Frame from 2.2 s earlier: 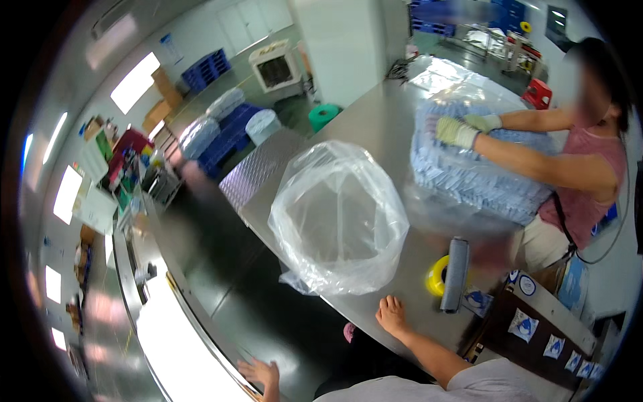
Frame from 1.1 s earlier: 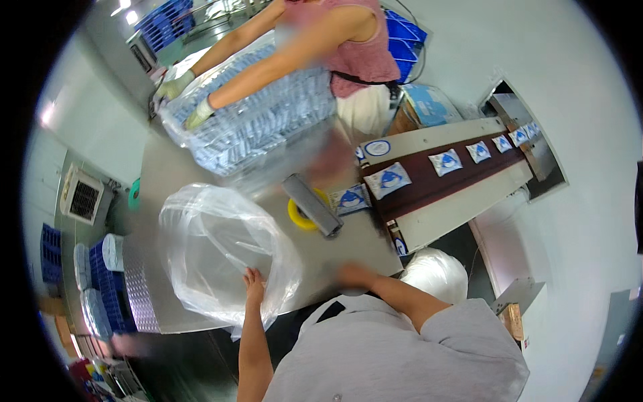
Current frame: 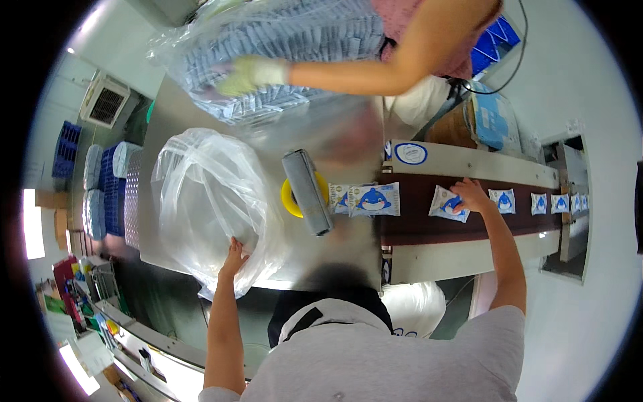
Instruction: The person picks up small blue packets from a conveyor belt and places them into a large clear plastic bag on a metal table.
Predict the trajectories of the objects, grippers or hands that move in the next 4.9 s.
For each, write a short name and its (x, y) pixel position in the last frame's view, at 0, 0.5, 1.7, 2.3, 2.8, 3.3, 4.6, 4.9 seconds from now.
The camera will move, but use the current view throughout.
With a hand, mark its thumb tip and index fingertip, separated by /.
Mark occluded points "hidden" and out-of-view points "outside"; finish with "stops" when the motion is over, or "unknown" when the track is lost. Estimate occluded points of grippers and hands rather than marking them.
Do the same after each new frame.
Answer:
large clear plastic bag: (216, 209) (216, 211) (229, 214) (221, 216) (229, 223) stops
bunch of blue packets: (449, 203) (350, 212) (191, 218) (188, 173) (187, 164) stops
bunch of blue packets: hidden hidden hidden hidden hidden (439, 207) (358, 277) (365, 305)
left hand: (248, 258)/(240, 241) (249, 260)/(236, 243) (255, 233)/(243, 219) (234, 219)/(227, 206) (206, 197)/(191, 184) (203, 200)/(189, 182) (203, 198)/(189, 180) (215, 193)/(201, 176)
right hand: (457, 208)/(453, 189) (354, 220)/(351, 200) (216, 219)/(205, 194) (207, 179)/(193, 158) (216, 240)/(210, 228) (468, 209)/(462, 195) (372, 289)/(367, 271) (365, 326)/(378, 293)

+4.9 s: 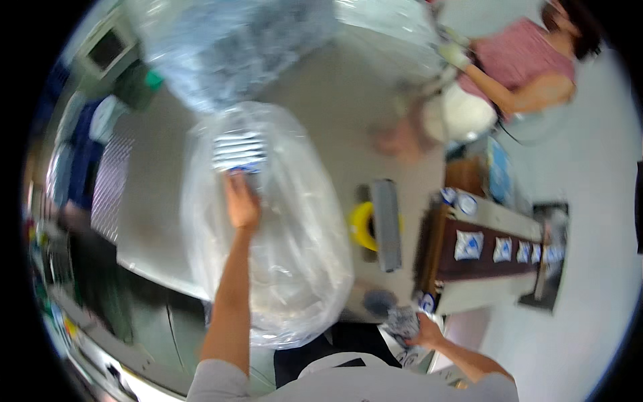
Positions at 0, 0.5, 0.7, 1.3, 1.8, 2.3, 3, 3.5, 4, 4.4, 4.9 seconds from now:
bunch of blue packets: (403, 324) (235, 201) (244, 188) (240, 180) stops
bunch of blue packets: hidden hidden hidden hidden (496, 257) (466, 257) (470, 259) (412, 270) (394, 336) (237, 214) (238, 217)
left hand: (246, 194)/(235, 171) (270, 212)/(259, 193) (273, 236)/(263, 215) (266, 230)/(256, 213) (254, 228)/(243, 208) (247, 229)/(240, 209) (245, 231)/(238, 211) (248, 228)/(241, 208) (260, 230)/(251, 209) (270, 250)/(264, 235) (262, 258)/(256, 242)
right hand: (404, 343)/(413, 313) (256, 212)/(251, 172) (258, 201)/(244, 172) (289, 249)/(288, 228) (367, 323)/(371, 322) (475, 262)/(478, 243) (472, 267)/(474, 248) (417, 284)/(419, 251) (404, 351)/(397, 309) (248, 230)/(233, 192) (247, 238)/(225, 195)

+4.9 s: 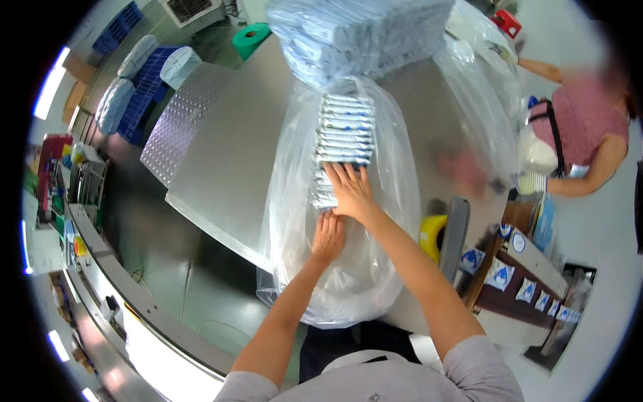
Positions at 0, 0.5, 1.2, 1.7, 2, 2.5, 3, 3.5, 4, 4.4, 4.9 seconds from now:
bunch of blue packets: (335, 187) (347, 189) stops
bunch of blue packets: hidden (543, 295) (510, 284) (470, 266) (479, 265) (433, 299) (408, 332) (336, 218) (337, 225) (348, 229) (348, 229)
left hand: (341, 229)/(341, 213) (331, 225)/(333, 205) (331, 224)/(334, 203) (331, 223)/(335, 203) (331, 224)/(334, 204) (335, 224)/(338, 204) (341, 229)/(340, 206) (342, 249)/(343, 237) (334, 259)/(329, 239) (320, 252)/(315, 231) (301, 249)/(306, 225)
right hand: (336, 207)/(328, 164) (398, 311)/(401, 306) (514, 291)/(522, 276) (521, 297)/(527, 281) (498, 278)/(500, 264) (451, 315)/(458, 291) (423, 351)/(426, 317) (346, 234)/(346, 200) (352, 241)/(352, 220) (408, 325)/(411, 318) (515, 291)/(518, 283)

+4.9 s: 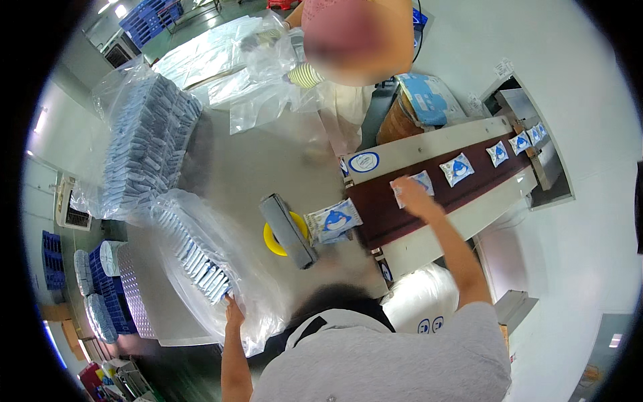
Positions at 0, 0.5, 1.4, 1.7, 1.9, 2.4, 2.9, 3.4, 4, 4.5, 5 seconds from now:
bunch of blue packets: (497, 153) (420, 184) (328, 259) (336, 282) (327, 289) (334, 293) (314, 300) (218, 308) (223, 305) stops
bunch of blue packets: hidden hidden hidden hidden hidden hidden hidden hidden (367, 221) (339, 226) (331, 223)
left hand: (237, 310)/(227, 294) (238, 312)/(231, 294) (244, 301)/(232, 286) (244, 302)/(233, 289) (241, 299)/(234, 288) (242, 295)/(238, 288) (244, 295)/(231, 285) (262, 305)/(253, 295) (261, 312)/(256, 306) (256, 313)/(247, 305) (258, 317)/(247, 310)
right hand: (399, 198)/(395, 189) (423, 189)/(420, 176) (338, 264)/(343, 244) (352, 291)/(353, 264) (348, 295)/(342, 275) (352, 299)/(341, 270) (335, 303)/(329, 273) (237, 305)/(220, 288) (246, 304)/(225, 287) (365, 225)/(355, 212) (348, 222)/(339, 205)

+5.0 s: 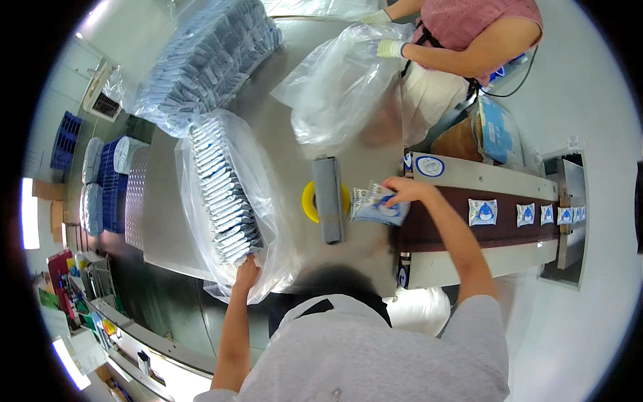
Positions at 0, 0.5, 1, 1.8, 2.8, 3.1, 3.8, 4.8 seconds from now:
bunch of blue packets: (380, 205) (362, 269) (234, 268) (231, 275) (236, 267) stops
bunch of blue packets: hidden hidden hidden hidden (507, 223) (487, 218) (379, 233) (258, 243)
left hand: (259, 267)/(251, 255) (263, 263)/(255, 252) (277, 262)/(274, 246) (268, 291)/(269, 286) (265, 261)/(266, 255) (268, 264)/(266, 256) (272, 268)/(270, 257) (294, 294)/(282, 294)
right hand: (391, 211)/(388, 192) (378, 278)/(374, 250) (256, 272)/(251, 261) (250, 277)/(238, 255) (358, 225)/(346, 217) (483, 219)/(481, 204) (379, 244)/(382, 214) (282, 257)/(278, 222)

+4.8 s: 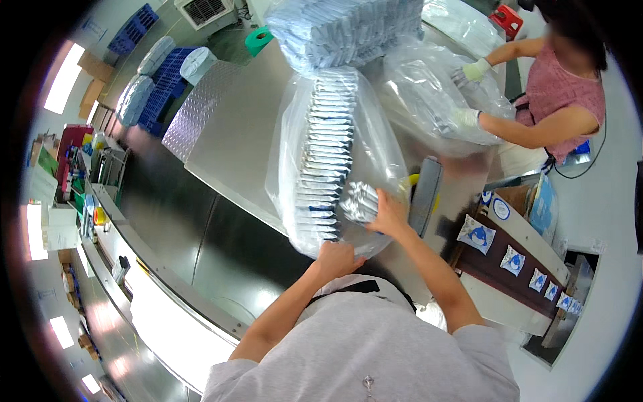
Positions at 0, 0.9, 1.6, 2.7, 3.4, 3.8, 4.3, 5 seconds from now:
bunch of blue packets: (362, 203) (349, 234) (353, 237) stops
bunch of blue packets: hidden (449, 221) (449, 221) (430, 224) (419, 264) (363, 191) (349, 202) (349, 200)
left hand: (359, 261)/(343, 258) (347, 217)/(345, 212) (344, 210)/(339, 210) (348, 213)/(343, 210) (351, 231)/(348, 213) (354, 240)/(351, 221) (350, 220)/(348, 206) (362, 205)/(360, 187)
right hand: (361, 224)/(370, 191) (354, 247)/(359, 234) (455, 252)/(456, 252) (440, 233)/(442, 208) (422, 282)/(421, 252) (369, 208)/(375, 177) (345, 209)/(346, 187) (392, 266)/(394, 266)

